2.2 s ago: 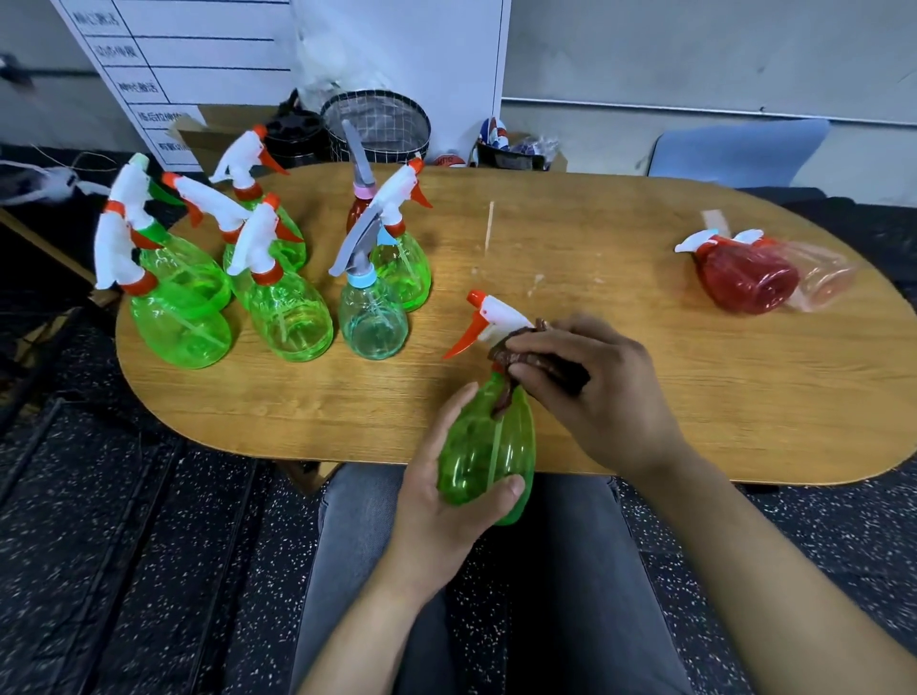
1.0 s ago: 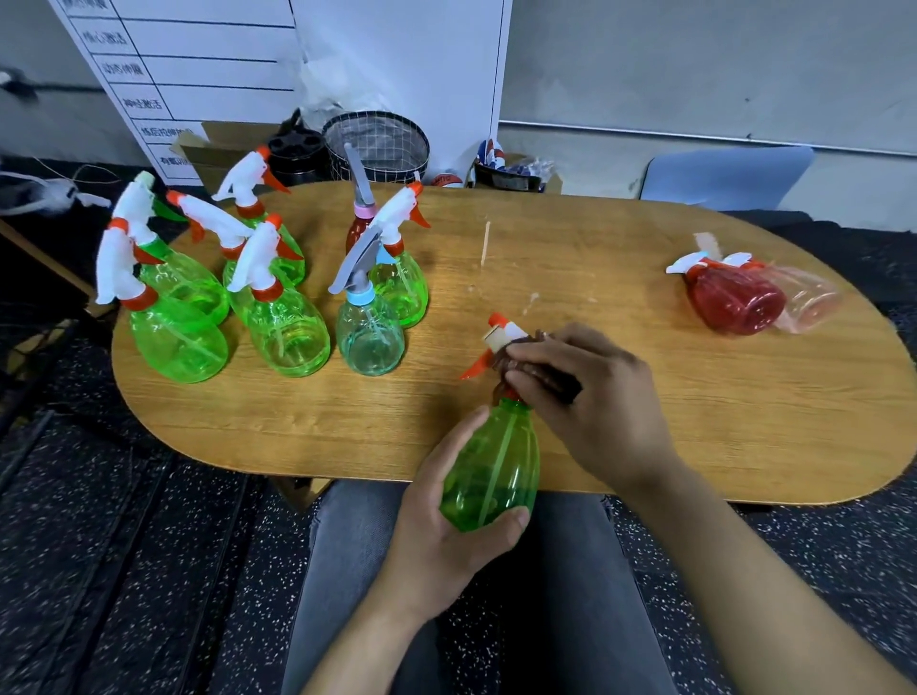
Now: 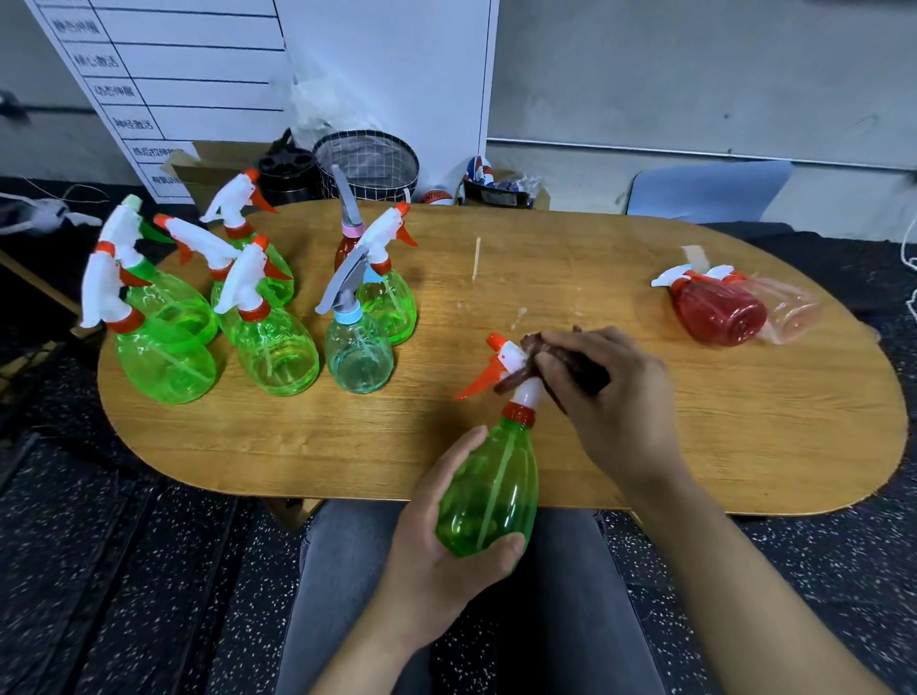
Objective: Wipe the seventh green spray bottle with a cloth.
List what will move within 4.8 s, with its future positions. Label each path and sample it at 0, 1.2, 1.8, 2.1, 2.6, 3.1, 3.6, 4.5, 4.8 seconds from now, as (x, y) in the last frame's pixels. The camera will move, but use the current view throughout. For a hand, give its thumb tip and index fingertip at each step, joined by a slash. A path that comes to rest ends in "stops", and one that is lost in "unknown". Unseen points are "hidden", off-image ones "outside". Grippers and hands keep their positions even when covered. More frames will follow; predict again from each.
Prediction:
green spray bottle: (494, 469) (481, 465) (489, 483) (489, 473) (471, 431) (476, 432) (464, 431) (472, 445) (468, 449)
dark brown cloth: (562, 364) (573, 367) (479, 411) (504, 396) (548, 482) (551, 471) (539, 460) (516, 392) (497, 386)
left hand: (522, 541)/(490, 438) (507, 538)/(476, 436) (523, 539)/(496, 443) (520, 536)/(489, 434) (480, 489)/(441, 402) (470, 473)/(442, 403) (493, 477)/(438, 400) (501, 505)/(451, 417) (498, 508)/(450, 420)
right hand: (548, 355)/(549, 333) (556, 361)/(547, 352) (473, 404)/(469, 378) (493, 389)/(490, 361) (541, 446)/(534, 423) (535, 447)/(527, 425) (519, 448)/(515, 424) (499, 385)/(494, 361) (483, 375)/(478, 353)

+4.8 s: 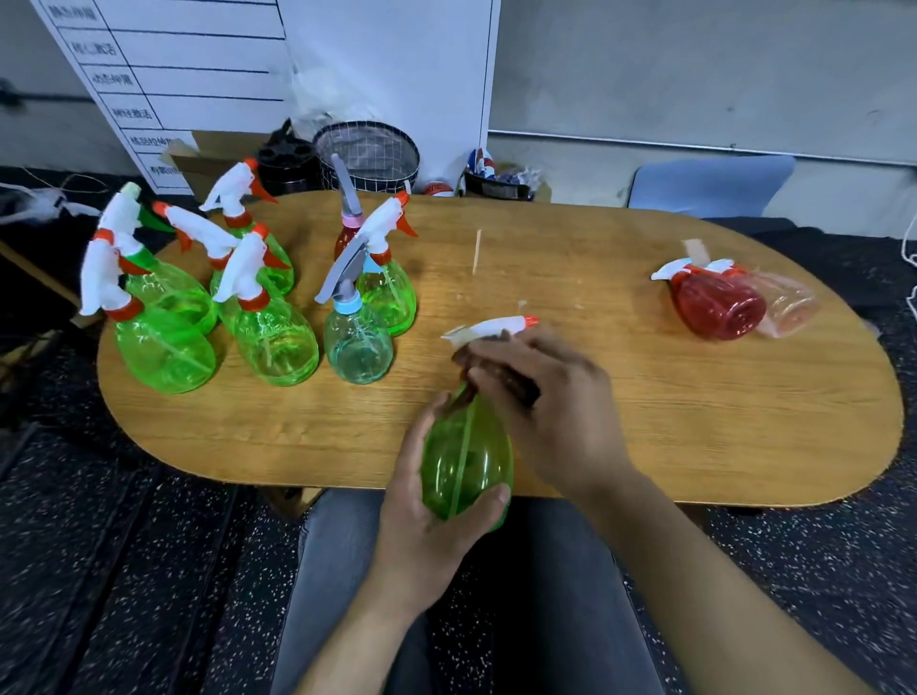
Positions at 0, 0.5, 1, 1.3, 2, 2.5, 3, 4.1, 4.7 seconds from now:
green spray bottle: (467, 438) (473, 442) (483, 444) (479, 445) (472, 428) (466, 419) (473, 442) (489, 451) (487, 349)
dark brown cloth: (496, 375) (532, 358) (518, 377) (513, 381) (545, 373) (540, 384) (579, 350) (527, 358) (573, 363)
left hand: (496, 497)/(449, 410) (501, 506)/(463, 419) (515, 502)/(471, 407) (518, 502)/(466, 408) (505, 494)/(459, 402) (498, 482)/(451, 394) (509, 514)/(460, 410) (515, 516)/(484, 415) (536, 430)/(464, 297)
right hand: (482, 365)/(477, 343) (518, 349)/(517, 326) (505, 367)/(503, 343) (499, 371)/(494, 349) (537, 363)/(540, 341) (527, 379)/(528, 359) (563, 330)/(560, 310) (515, 337)/(498, 345) (557, 306)/(530, 301)

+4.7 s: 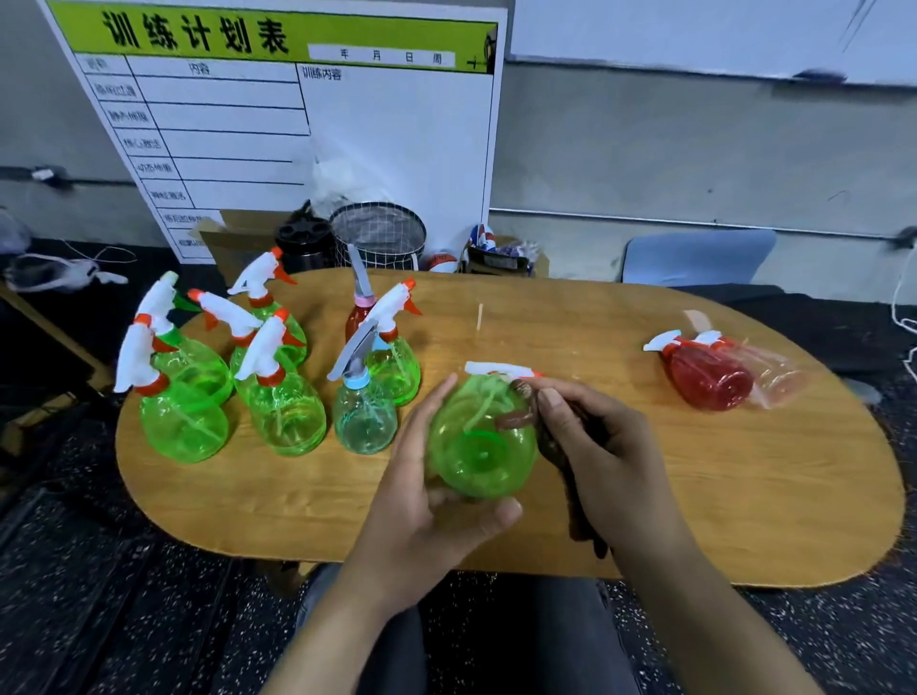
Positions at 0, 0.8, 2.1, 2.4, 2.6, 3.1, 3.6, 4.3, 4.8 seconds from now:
green spray bottle: (483, 431) (490, 357) (510, 371) (514, 386) (503, 384) (490, 413) (457, 406) (450, 394) (453, 389)
dark brown cloth: (562, 444) (499, 404) (561, 418) (558, 397) (538, 435) (559, 415) (539, 473) (519, 458) (538, 449)
left hand: (527, 511)/(463, 381) (500, 432)/(470, 325) (521, 417)/(488, 319) (563, 443)/(515, 336) (502, 434)/(478, 335) (536, 465)/(478, 359) (478, 450)/(457, 386) (474, 434)/(431, 371) (478, 440)/(411, 377)
right hand: (546, 391)/(522, 386) (484, 398)/(476, 369) (545, 417)/(536, 390) (544, 389)/(541, 364) (523, 432)/(514, 407) (542, 405)/(539, 384) (516, 435)/(502, 424) (508, 428)/(497, 425) (529, 423)/(521, 415)

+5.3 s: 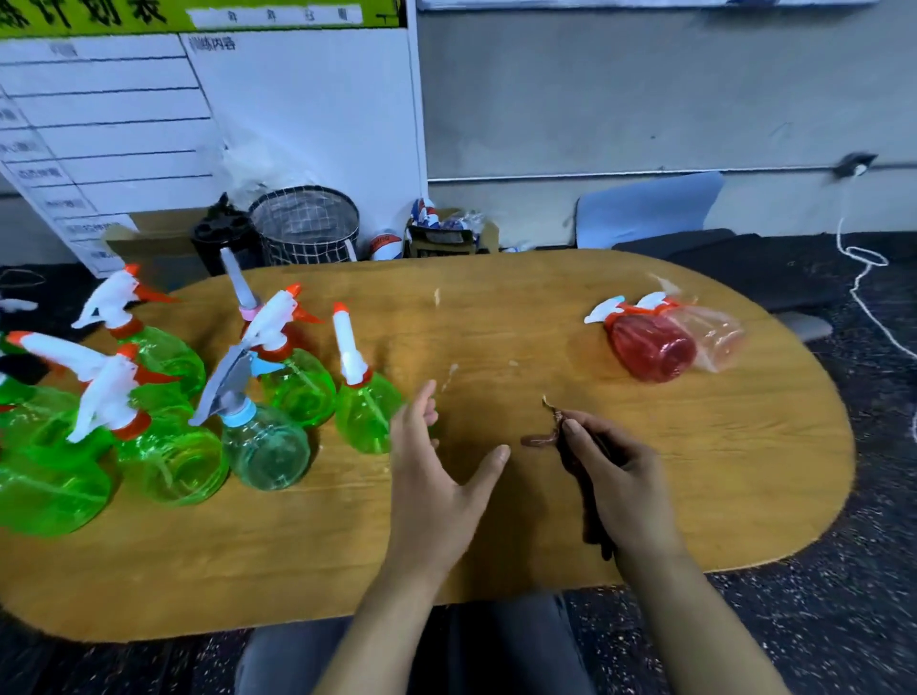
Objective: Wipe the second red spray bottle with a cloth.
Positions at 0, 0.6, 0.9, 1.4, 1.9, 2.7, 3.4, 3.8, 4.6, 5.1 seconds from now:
dark brown cloth: (580, 470) (730, 397) (708, 392) (629, 431) (545, 515) (466, 506) (403, 516) (417, 556) (498, 488) (478, 468)
red spray bottle with blue nozzle: (645, 342) (659, 342) (640, 346) (580, 377) (480, 440) (421, 537) (395, 556) (379, 549) (453, 499) (438, 487)
left hand: (507, 443)/(431, 379) (696, 374)/(662, 305) (686, 364)/(643, 326) (614, 398)/(577, 356) (502, 502)/(458, 433) (368, 585)/(375, 500) (303, 571)/(376, 497) (286, 573)/(362, 502) (457, 512)/(419, 445) (465, 517)/(427, 449)
right hand: (571, 429)/(561, 417) (730, 361)/(717, 362) (714, 354)/(699, 354) (633, 393)/(614, 389) (543, 464)/(530, 442) (451, 477)/(426, 443) (374, 515)/(369, 479) (397, 547)/(379, 504) (494, 475)/(483, 451) (464, 449)/(450, 436)

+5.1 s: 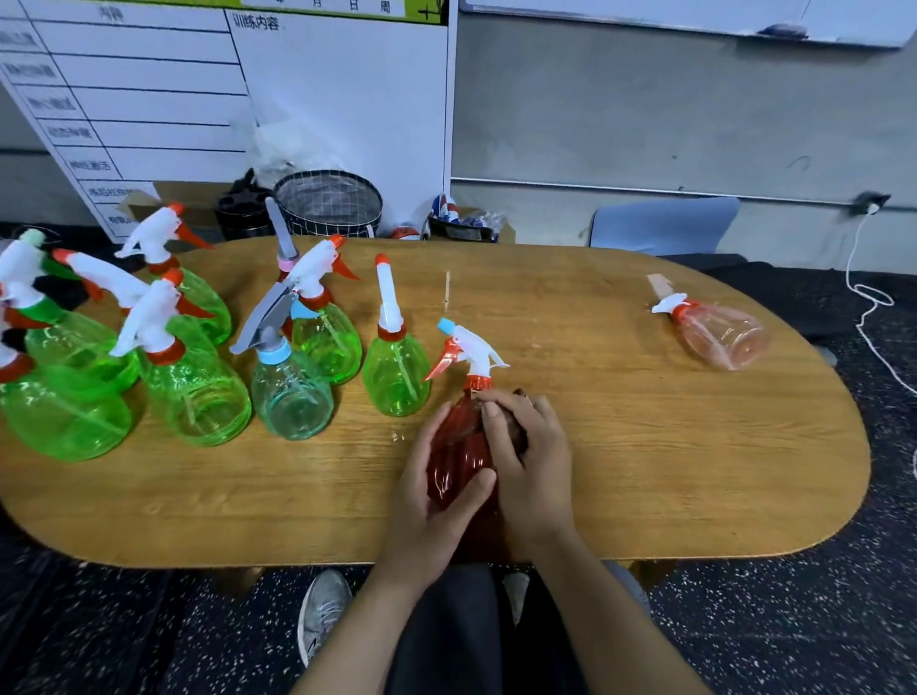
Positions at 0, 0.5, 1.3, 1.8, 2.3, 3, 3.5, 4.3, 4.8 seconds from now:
dark brown cloth: (507, 427) (501, 418) (478, 473) (514, 466) (519, 465) (555, 441) (486, 493) (509, 428) (516, 484)
red spray bottle with blue nozzle: (461, 447) (459, 445) (462, 433) (481, 450) (473, 438) (491, 449) (477, 436) (467, 469) (446, 475)
left hand: (493, 470)/(456, 406) (448, 438)/(442, 397) (429, 435)/(443, 401) (456, 442)/(466, 409) (483, 459)/(449, 401) (477, 457)/(470, 407) (439, 446)/(457, 408) (434, 455)/(446, 415) (414, 478)/(432, 420)
right hand: (495, 406)/(481, 394) (486, 400)/(462, 384) (462, 496)/(444, 467) (499, 466)/(484, 434) (534, 446)/(527, 427) (547, 428)/(539, 401) (456, 514)/(448, 485) (492, 425)/(481, 390) (511, 478)/(513, 443)

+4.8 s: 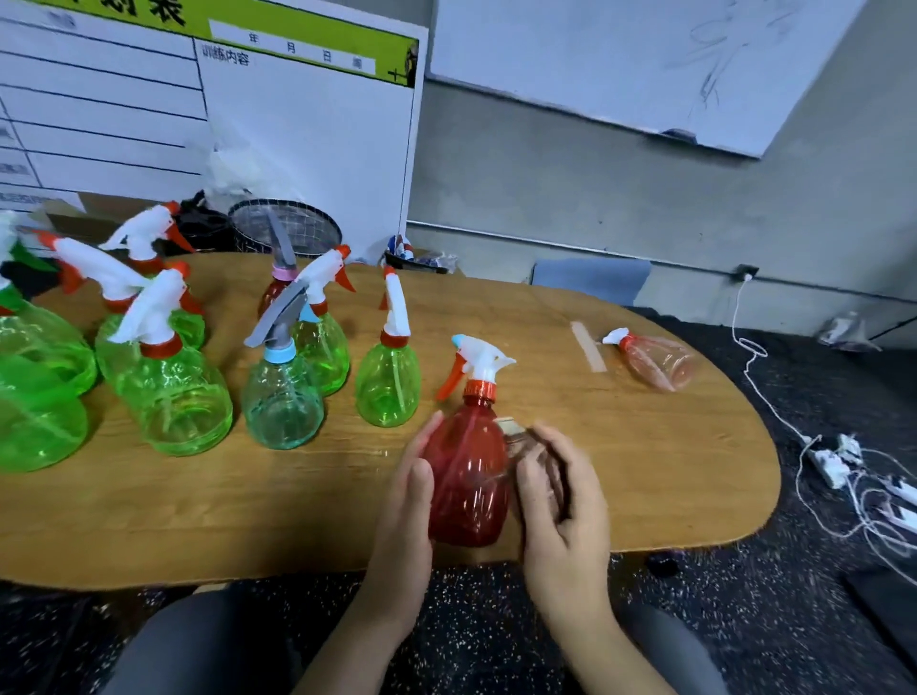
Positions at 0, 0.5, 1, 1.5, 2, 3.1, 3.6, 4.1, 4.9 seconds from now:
dark brown cloth: (533, 466) (532, 491) (541, 423) (480, 488) (453, 510) (524, 515) (526, 425) (498, 467) (478, 444)
red spray bottle with blue nozzle: (468, 460) (488, 442) (481, 468) (463, 448) (445, 453) (477, 470) (476, 473) (458, 468) (458, 487)
left hand: (448, 457)/(446, 414) (475, 444)/(460, 395) (465, 469)/(463, 426) (421, 457)/(443, 415) (404, 457)/(423, 417) (460, 480)/(447, 418) (450, 479)/(452, 429) (437, 463)/(445, 418) (431, 475)/(443, 432)
right hand: (529, 459)/(527, 430) (545, 452)/(533, 438) (532, 413)/(534, 383) (468, 523)/(457, 484) (448, 538)/(427, 500) (533, 467)/(511, 451) (522, 414)/(509, 390) (485, 478)/(470, 439) (471, 442)/(460, 413)

